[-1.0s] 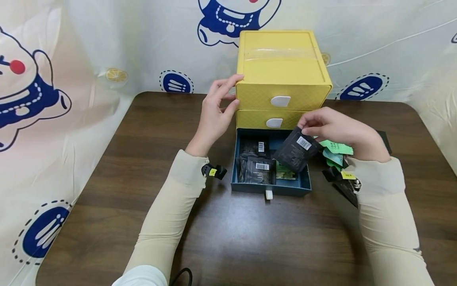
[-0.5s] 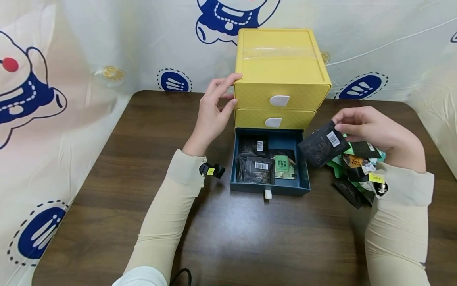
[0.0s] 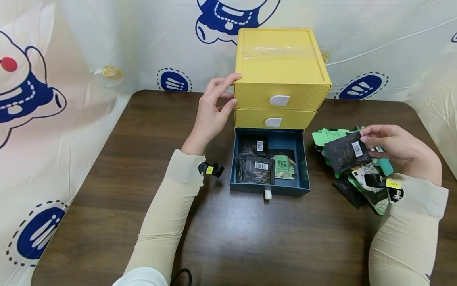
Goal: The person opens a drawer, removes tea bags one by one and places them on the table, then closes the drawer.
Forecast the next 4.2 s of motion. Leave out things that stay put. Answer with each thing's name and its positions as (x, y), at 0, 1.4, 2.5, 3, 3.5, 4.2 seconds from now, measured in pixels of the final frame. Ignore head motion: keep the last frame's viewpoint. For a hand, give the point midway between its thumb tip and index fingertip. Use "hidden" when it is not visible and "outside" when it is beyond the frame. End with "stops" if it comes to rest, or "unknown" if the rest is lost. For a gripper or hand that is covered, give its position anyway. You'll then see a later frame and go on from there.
black tea bag: (347, 152) (362, 165) stops
right hand: (353, 138) (335, 126) (248, 146) (246, 158) (247, 158) (253, 150)

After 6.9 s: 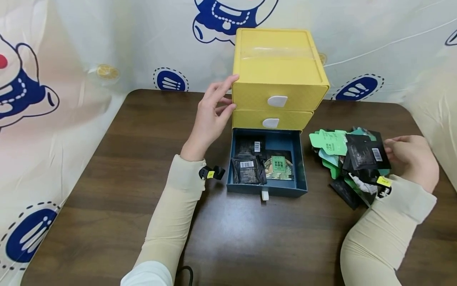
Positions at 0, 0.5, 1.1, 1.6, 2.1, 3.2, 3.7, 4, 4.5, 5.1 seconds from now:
black tea bag: (368, 155) (385, 167) stops
tea bag with green label: (278, 165) (278, 165) (278, 165) (278, 165) (278, 165) (276, 171) (276, 169) (276, 166) (283, 155) (311, 137)
right hand: (385, 143) (341, 122) (271, 129) (264, 145) (266, 156) (271, 157) (270, 149) (270, 147) (281, 137) (320, 122)

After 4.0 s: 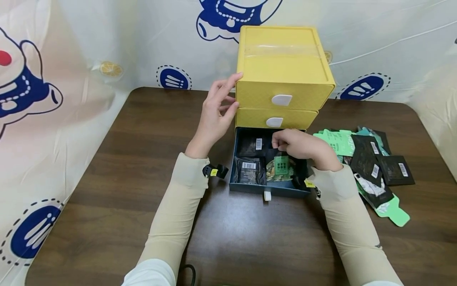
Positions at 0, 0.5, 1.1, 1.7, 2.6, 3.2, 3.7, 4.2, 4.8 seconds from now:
tea bag with green label: (279, 166) (287, 154) (316, 137) (352, 139) (362, 153) stops
right hand: (273, 147) (284, 137) (325, 122) (359, 124) (367, 125) (298, 125) (253, 140) (244, 153) (241, 157)

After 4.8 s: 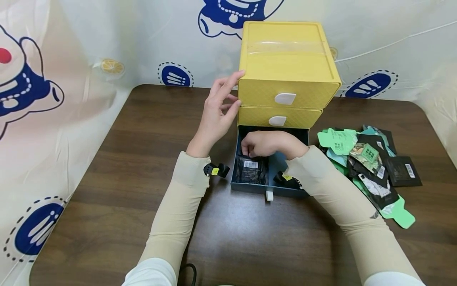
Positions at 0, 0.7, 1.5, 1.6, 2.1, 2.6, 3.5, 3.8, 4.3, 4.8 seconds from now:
black tea bag: (251, 170) (254, 165) (284, 148) (292, 145) (347, 136) (379, 142) (370, 148) stops
right hand: (243, 156) (250, 148) (287, 131) (297, 131) (359, 126) (392, 138) (388, 139) (388, 131) (341, 112) (260, 133)

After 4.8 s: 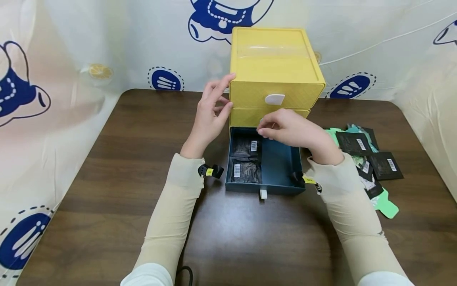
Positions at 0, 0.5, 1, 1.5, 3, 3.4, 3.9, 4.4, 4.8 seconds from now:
black tea bag: (246, 172) (246, 172) (246, 172) (246, 173) (269, 151) (315, 141) (362, 147) (368, 155) (371, 161)
right hand: (253, 133) (236, 147) (235, 157) (235, 160) (267, 134) (320, 128) (377, 141) unknown

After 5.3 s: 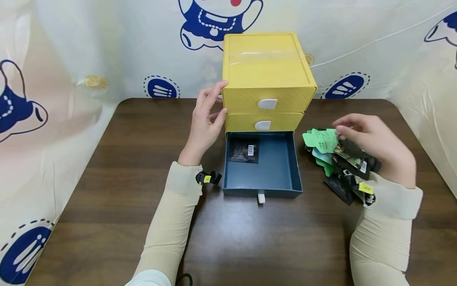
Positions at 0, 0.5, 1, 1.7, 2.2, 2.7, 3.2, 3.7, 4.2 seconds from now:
black tea bag: (376, 168) (389, 181) stops
black tea bag: (244, 151) (244, 151) (239, 154) (245, 164) (246, 166) (253, 163) (295, 148) (347, 148) (356, 158)
right hand: (330, 127) (250, 145) (230, 148) (238, 153) (240, 152) (251, 147) (296, 134) (353, 139) (364, 152)

